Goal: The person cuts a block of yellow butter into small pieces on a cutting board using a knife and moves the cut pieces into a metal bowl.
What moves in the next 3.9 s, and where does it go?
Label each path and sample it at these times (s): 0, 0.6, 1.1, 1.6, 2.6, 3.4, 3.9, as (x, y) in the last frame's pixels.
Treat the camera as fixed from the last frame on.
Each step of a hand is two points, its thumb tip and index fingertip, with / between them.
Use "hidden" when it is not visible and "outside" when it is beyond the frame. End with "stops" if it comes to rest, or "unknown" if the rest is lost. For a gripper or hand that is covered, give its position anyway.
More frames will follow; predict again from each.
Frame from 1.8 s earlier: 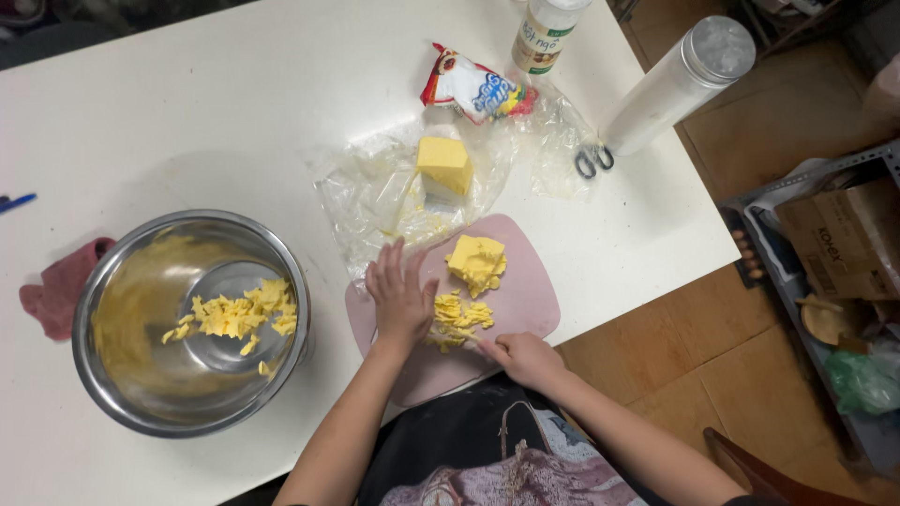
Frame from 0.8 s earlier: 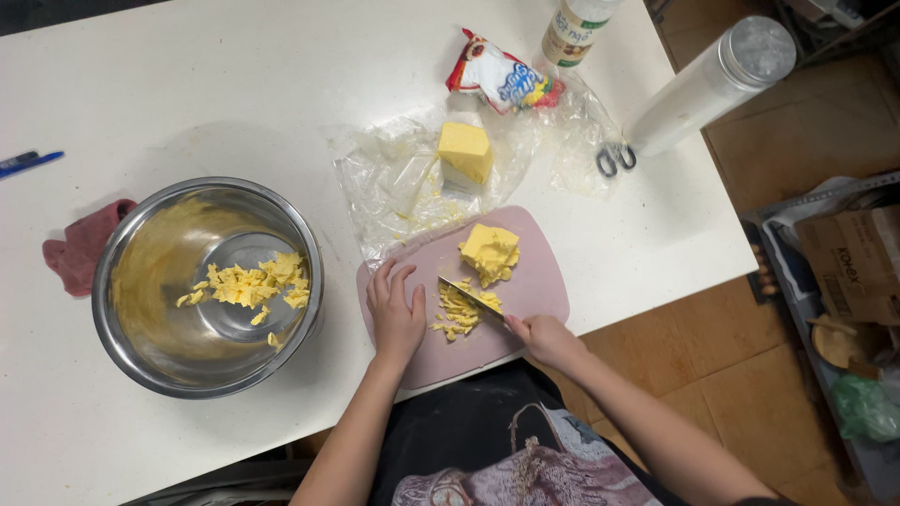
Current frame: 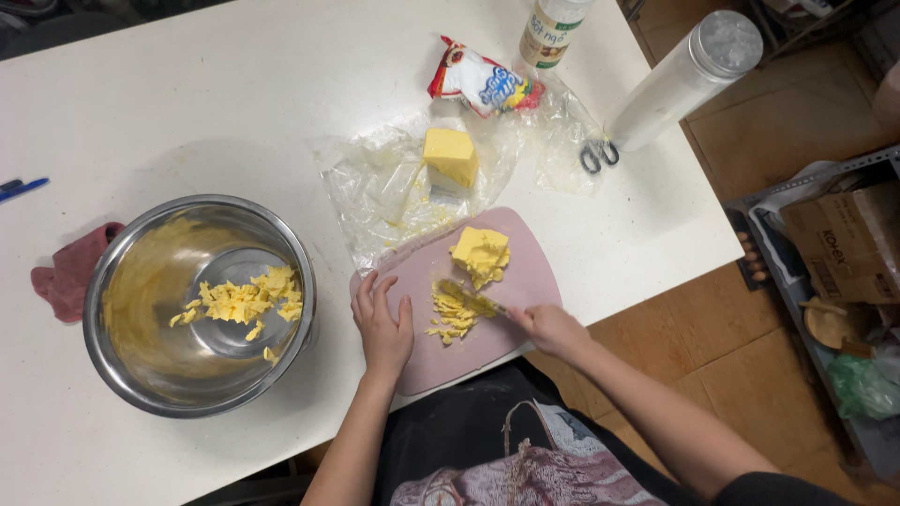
left hand: (407, 301)/(394, 280) (407, 304)/(393, 281) (403, 303)/(390, 280) (407, 307)/(395, 285) (405, 314)/(393, 293) (440, 325)/(432, 327) (446, 329)/(436, 331)
right hand: (509, 311)/(534, 338) (495, 309)/(520, 333) (494, 313)/(516, 334) (493, 317)/(518, 335) (504, 312)/(529, 334) (496, 302)/(519, 297) (504, 306)/(532, 301)

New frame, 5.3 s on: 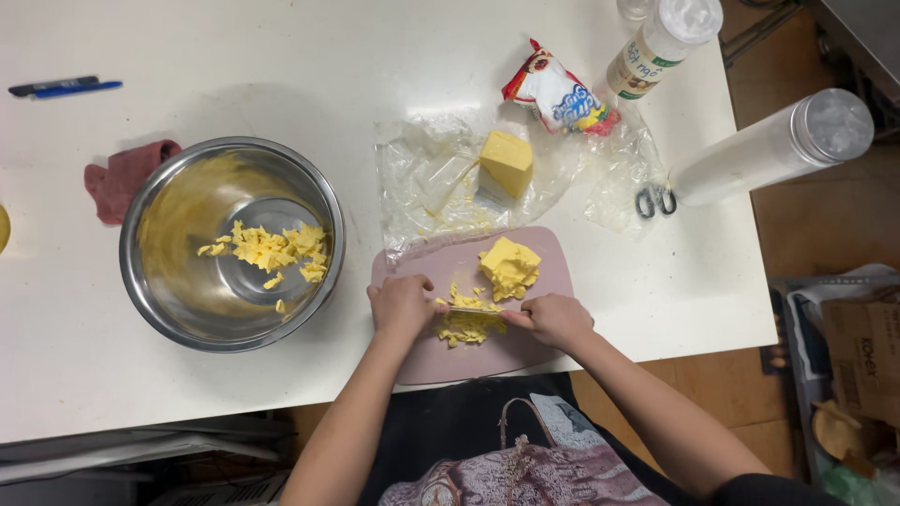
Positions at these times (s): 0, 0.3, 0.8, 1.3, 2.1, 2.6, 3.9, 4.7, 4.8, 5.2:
kitchen knife with wooden handle: (487, 312) (485, 308) (485, 303) (492, 310) (523, 320) (519, 327) (389, 280) (488, 261) (500, 264) (565, 282)
pile of chopped butter bits: (470, 319) (470, 319) (470, 319) (470, 319) (470, 319) (487, 309) (310, 226) (287, 246) stops
left hand: (445, 311)/(427, 291) (444, 303)/(430, 285) (449, 288)/(436, 269) (461, 289)/(449, 271) (458, 340)/(437, 300) (488, 304)/(458, 276) (339, 232)/(335, 213) (260, 200)/(256, 209) (260, 205)/(256, 209) (289, 202)/(279, 208)
right hand: (501, 316)/(527, 327) (499, 312)/(526, 327) (499, 307)/(519, 330) (509, 313)/(530, 339) (543, 335)/(552, 360) (536, 332)/(538, 370) (395, 247)/(414, 300) (517, 264)/(515, 311) (529, 268)/(523, 313) (587, 298)/(577, 340)

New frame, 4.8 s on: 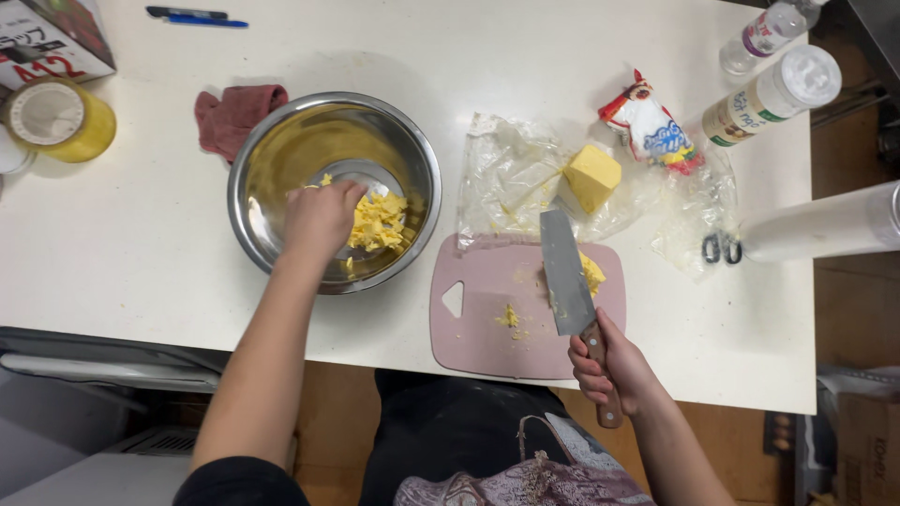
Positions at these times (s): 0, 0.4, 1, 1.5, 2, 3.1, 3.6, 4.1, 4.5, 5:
kitchen knife with wooden handle: (574, 298) (628, 332) (596, 310) (628, 339) (614, 334) (607, 344) (545, 350) (531, 347) (528, 333) (529, 333)
rough chunk of butter: (591, 274) (591, 274) (581, 293) (558, 289) (561, 280) stops
small slice of butter: hidden hidden hidden hidden (547, 309) (535, 343) (521, 331) stops
left hand: (363, 187)/(357, 189) (400, 190)/(386, 194) (589, 255)/(585, 243) (532, 323)/(524, 301) (554, 326)/(540, 297) (542, 331)/(533, 303) (518, 292)/(510, 280) (518, 295)/(504, 264) (511, 291)/(497, 257) (520, 291)/(512, 260)
right hand: (601, 309)/(587, 352) (648, 353)/(628, 392) (601, 313)/(620, 340) (660, 355)/(673, 372) (641, 347)/(656, 367) (637, 363)/(654, 396) (568, 357)/(591, 374) (547, 348)/(570, 364) (538, 344)/(564, 354) (546, 337)/(573, 355)

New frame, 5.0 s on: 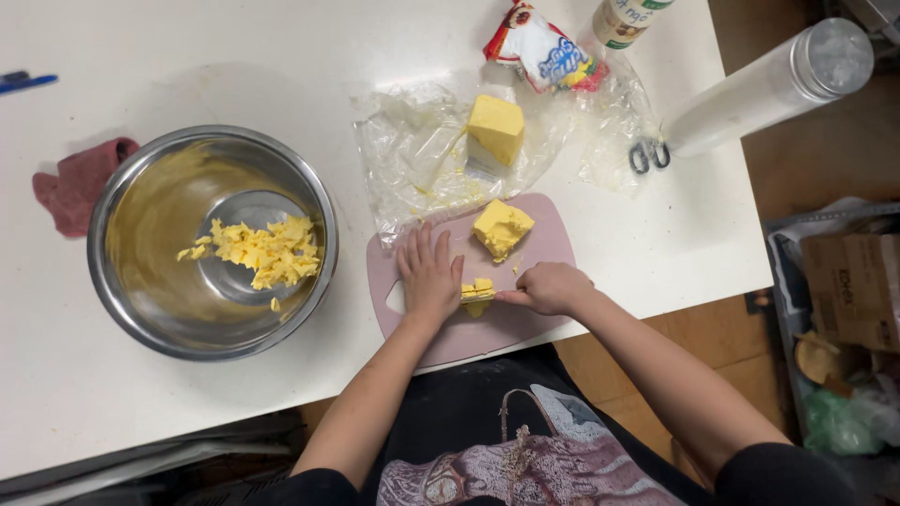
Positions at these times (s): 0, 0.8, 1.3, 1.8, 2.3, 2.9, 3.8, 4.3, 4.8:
kitchen knife with wooden handle: (482, 298) (478, 288) (480, 292) (486, 285) (482, 299) (485, 317) (488, 297) (489, 284) (497, 267)
left hand: (461, 260)/(444, 232) (455, 250)/(440, 219) (454, 253)/(438, 221) (465, 242)/(451, 213) (456, 254)/(441, 222) (461, 273)/(449, 241) (448, 273)/(442, 249) (481, 314)/(483, 283) (470, 312)/(471, 287)
right hand: (498, 298)/(531, 303) (496, 296)/(527, 303) (491, 293)/(519, 297) (498, 286)/(525, 292) (497, 295)/(530, 303) (498, 319)/(527, 326) (507, 306)/(529, 316) (511, 284)/(529, 321) (523, 273)/(540, 309)

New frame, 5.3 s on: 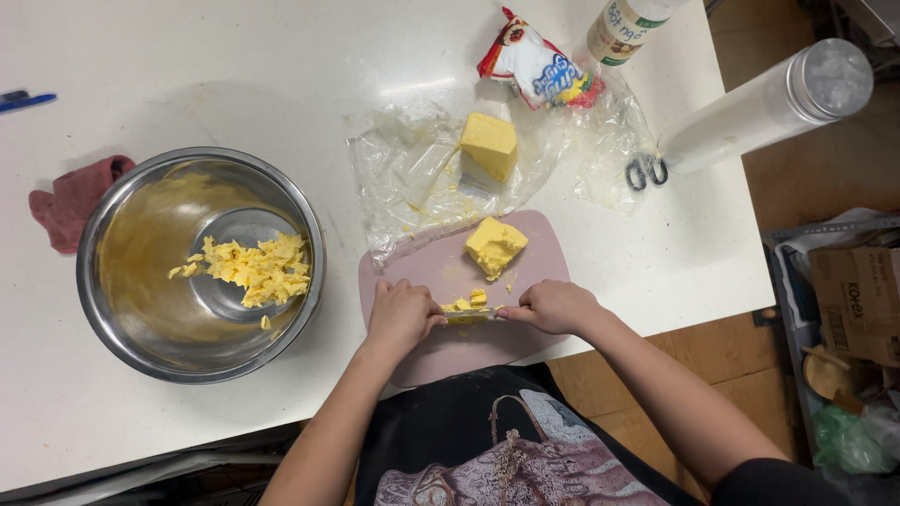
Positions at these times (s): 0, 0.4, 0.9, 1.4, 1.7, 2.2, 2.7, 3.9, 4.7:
left hand: (445, 322)/(440, 317) (454, 319)/(445, 315) (453, 312)/(443, 311) (458, 300)/(447, 297) (461, 298)/(448, 292) (458, 315)/(447, 311) (456, 318)/(444, 312) (459, 314)/(448, 301) (483, 301)/(470, 293)
right hand: (498, 313)/(528, 321) (504, 316)/(534, 321) (503, 310)/(533, 321) (500, 306)/(530, 322) (498, 303)/(527, 322) (492, 315)/(521, 334) (489, 321)/(513, 337) (490, 324)/(512, 347) (507, 317)/(528, 342)

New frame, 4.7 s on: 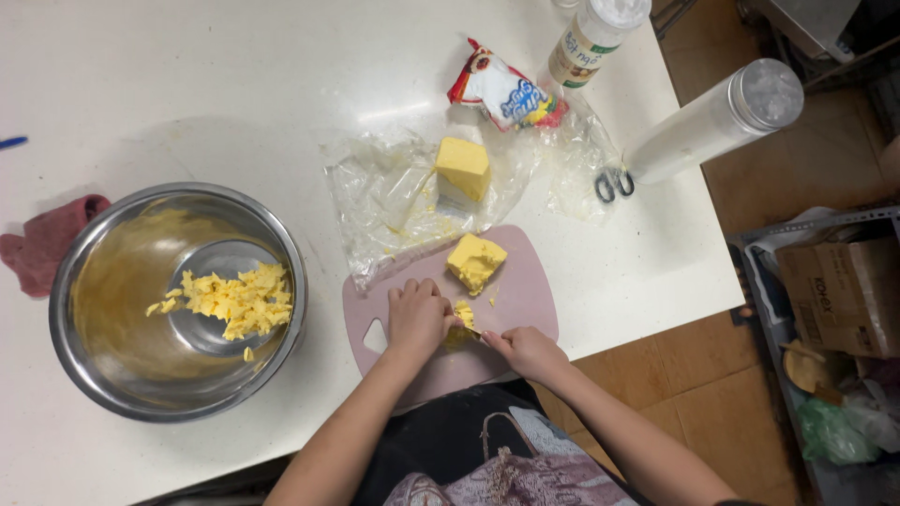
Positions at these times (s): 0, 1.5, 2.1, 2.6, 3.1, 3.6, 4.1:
left hand: (461, 326)/(448, 318) (466, 315)/(453, 305) (458, 327)/(444, 320) (453, 340)/(438, 331) (455, 339)/(440, 330) (455, 346)/(436, 343) (450, 359)/(436, 361)
right hand: (486, 340)/(509, 363) (486, 323)/(505, 345) (479, 336)/(502, 357) (474, 344)/(498, 364) (476, 342)/(502, 361) (478, 346)/(509, 343) (487, 340)/(515, 327)

